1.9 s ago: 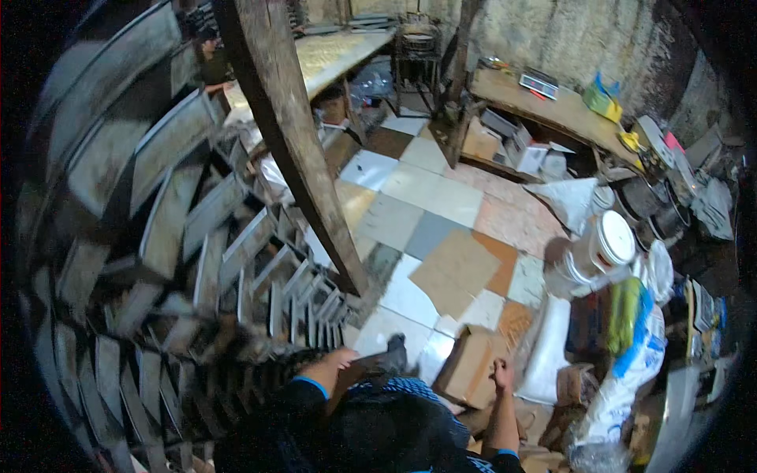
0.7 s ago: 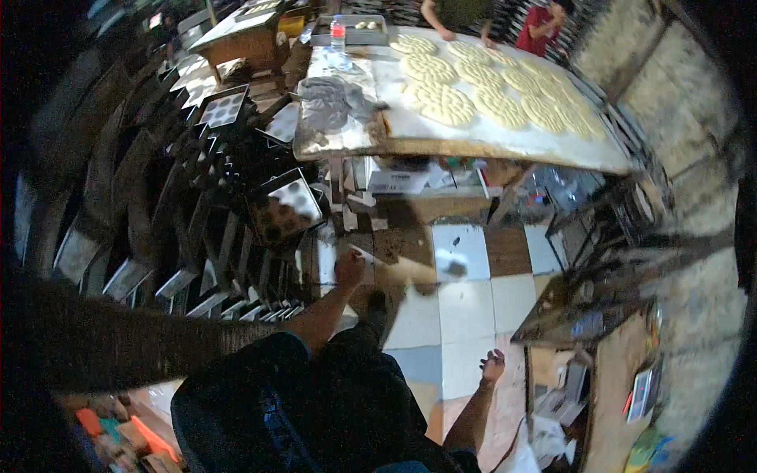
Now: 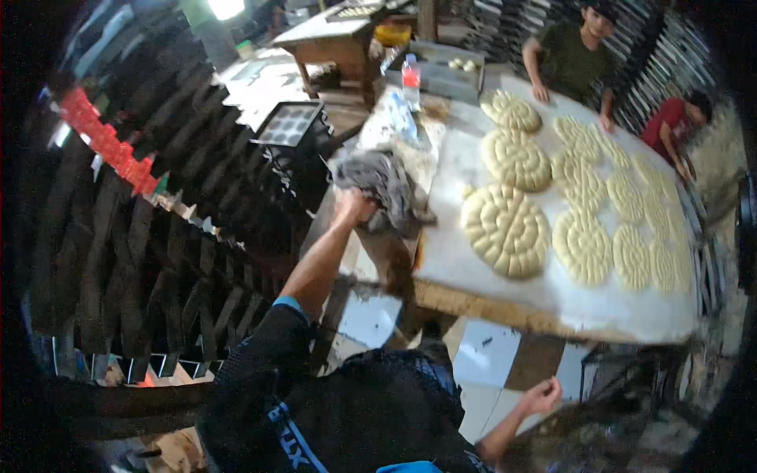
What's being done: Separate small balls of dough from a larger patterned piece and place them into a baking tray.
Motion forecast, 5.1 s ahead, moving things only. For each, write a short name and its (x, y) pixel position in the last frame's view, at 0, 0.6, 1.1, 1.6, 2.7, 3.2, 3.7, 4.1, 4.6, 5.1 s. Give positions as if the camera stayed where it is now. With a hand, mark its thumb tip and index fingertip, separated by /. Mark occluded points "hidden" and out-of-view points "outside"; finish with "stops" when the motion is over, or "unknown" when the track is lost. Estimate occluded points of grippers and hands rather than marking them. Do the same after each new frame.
square metal baking tray: hidden hidden hidden hidden hidden hidden outside (380, 185) (358, 235) (361, 212)
grey cloth: (378, 183) (411, 144) (408, 138) (409, 130) stops
left hand: (377, 201)/(358, 193) (409, 177)/(398, 137) (409, 168)/(406, 135) (363, 192)/(347, 158) unknown
right hand: (551, 379)/(554, 376) (561, 273)/(562, 272) (554, 327)/(556, 325) (553, 258)/(554, 257) unknown

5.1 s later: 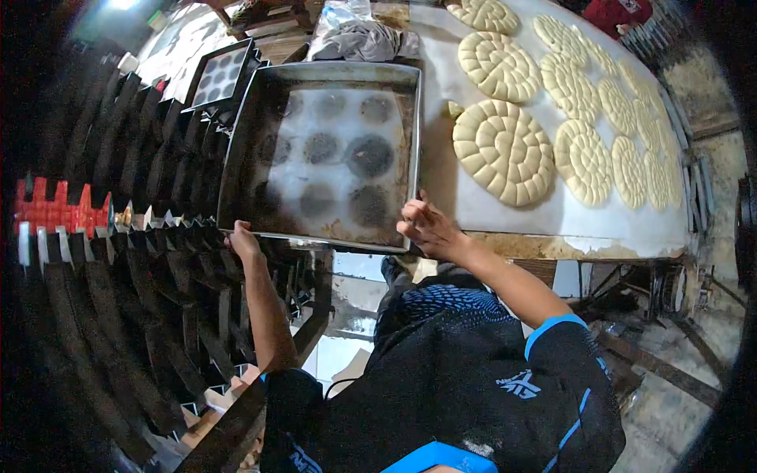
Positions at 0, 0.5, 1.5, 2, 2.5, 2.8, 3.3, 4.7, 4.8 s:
small dough ball: hidden hidden (444, 212) (510, 247) hidden hidden hidden hidden hidden
small dough ball: hidden hidden hidden (514, 227) (590, 212) (569, 204) hidden hidden hidden
left hand: (241, 217)/(248, 225) (440, 156)/(432, 152) (441, 201)/(415, 189) (513, 234)/(503, 232) (443, 206)/(415, 192) (434, 180)/(419, 139) (423, 179)/(419, 169) (443, 205)/(446, 196) (430, 208)/(432, 201)
right hand: (408, 235)/(402, 224) (538, 200)/(539, 194) (556, 221)/(556, 220) (522, 231)/(515, 222) (605, 208)/(599, 204) (577, 193)/(572, 186) (527, 214)/(528, 209) (538, 226)/(539, 222) (543, 213)/(544, 208)

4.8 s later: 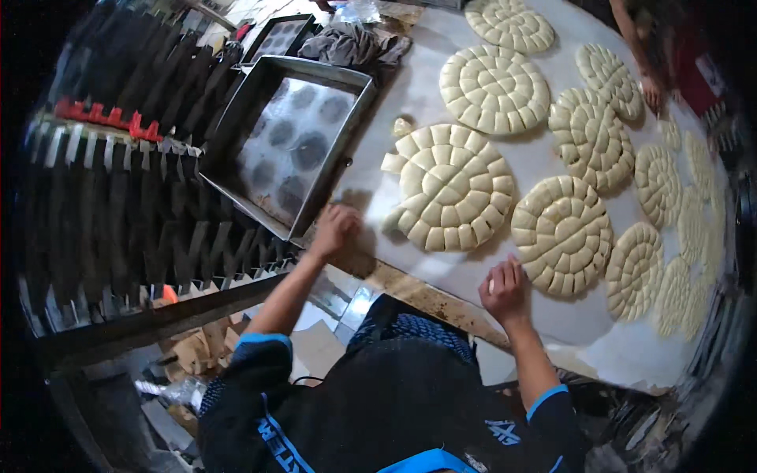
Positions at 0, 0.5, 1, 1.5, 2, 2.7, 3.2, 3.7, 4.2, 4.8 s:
small dough ball: hidden hidden hidden hidden (395, 218) (366, 257) hidden hidden hidden hidden
left hand: (357, 217)/(359, 211) (349, 244)/(352, 221) (304, 211)/(290, 171) (413, 220)/(400, 201) (403, 218)/(395, 202) (366, 267)/(364, 248) (355, 218)/(351, 208) (362, 218)/(368, 207) (370, 186)/(377, 180) (390, 226)/(399, 210)
right hand: (487, 274)/(491, 270) (491, 272)/(491, 274) (309, 203)/(303, 188) (479, 269)/(481, 272) (480, 264)/(481, 269) (394, 262)/(405, 248) (488, 292)/(493, 286) (488, 282)/(492, 276) (475, 260)/(481, 258) (472, 280)/(476, 273)

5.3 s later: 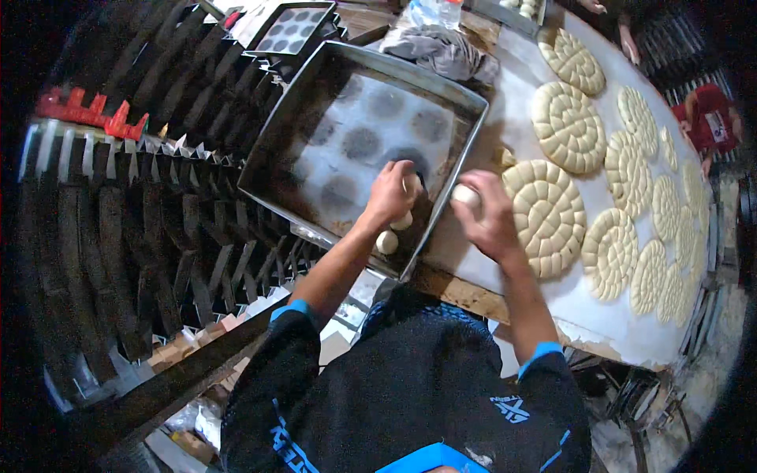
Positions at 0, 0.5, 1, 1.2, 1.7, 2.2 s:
small dough ball: (466, 196) (427, 161) stops
small dough ball: hidden hidden (502, 244) (485, 251) (478, 299) hidden
small dough ball: hidden hidden hidden (503, 255) (503, 304) (547, 310)
left hand: (416, 185)/(408, 156) (492, 253)/(482, 235) (522, 244)/(509, 238) (503, 256)/(489, 240) (487, 302)/(482, 289) (459, 232)/(455, 220)
right hand: (463, 199)/(468, 179) (556, 275)/(556, 276) (559, 289)/(560, 289) (561, 286)/(562, 285) (505, 306)/(508, 299) (547, 299)/(552, 299)

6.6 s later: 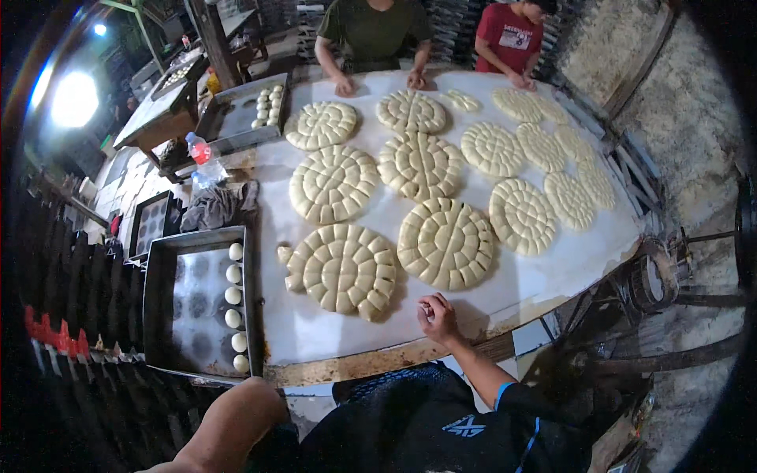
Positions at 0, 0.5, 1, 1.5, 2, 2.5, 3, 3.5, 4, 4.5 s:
small dough ball: hidden hidden hidden hidden (273, 310) (318, 352) hidden hidden hidden hidden
right hand: (422, 305)/(422, 301) (425, 310)/(424, 308) (420, 309)/(420, 307) (424, 303)/(424, 299) (428, 308)/(430, 304) (359, 348)/(363, 339) (398, 314)/(401, 307) (392, 332)/(392, 324) (406, 336)/(406, 331) (414, 330)/(418, 325)

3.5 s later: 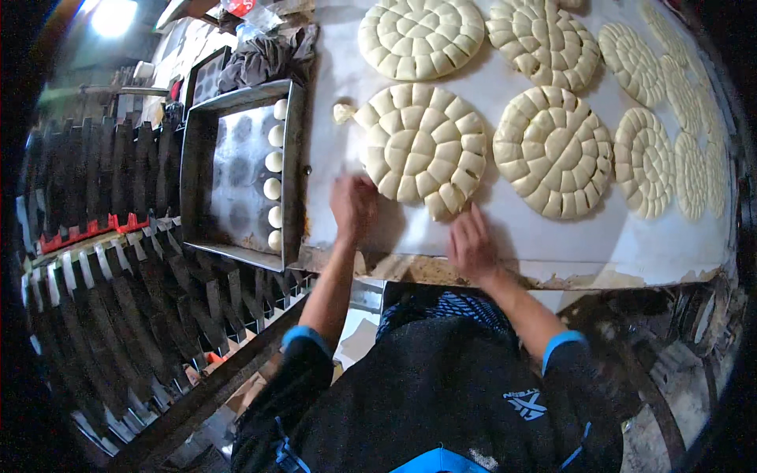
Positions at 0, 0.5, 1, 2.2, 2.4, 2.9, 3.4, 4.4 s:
small dough ball: hidden hidden hidden (438, 201) (441, 202) (408, 268) (374, 241) hidden
small dough ball: hidden hidden hidden (459, 190) (456, 197) (424, 265) (460, 245) hidden
left hand: (358, 188)/(360, 180) (365, 204)/(366, 196) (372, 235)/(368, 214) (440, 212)/(429, 198) (431, 191)/(439, 199) (400, 258)/(402, 261) (356, 235)/(353, 229) (370, 209)/(372, 203)
right hand: (457, 235)/(461, 226) (471, 245)/(474, 239) (483, 243)/(490, 238) (459, 192)/(470, 193) (462, 190)/(466, 193) (425, 263)/(426, 257) (487, 245)/(491, 236) (462, 248)/(466, 241)

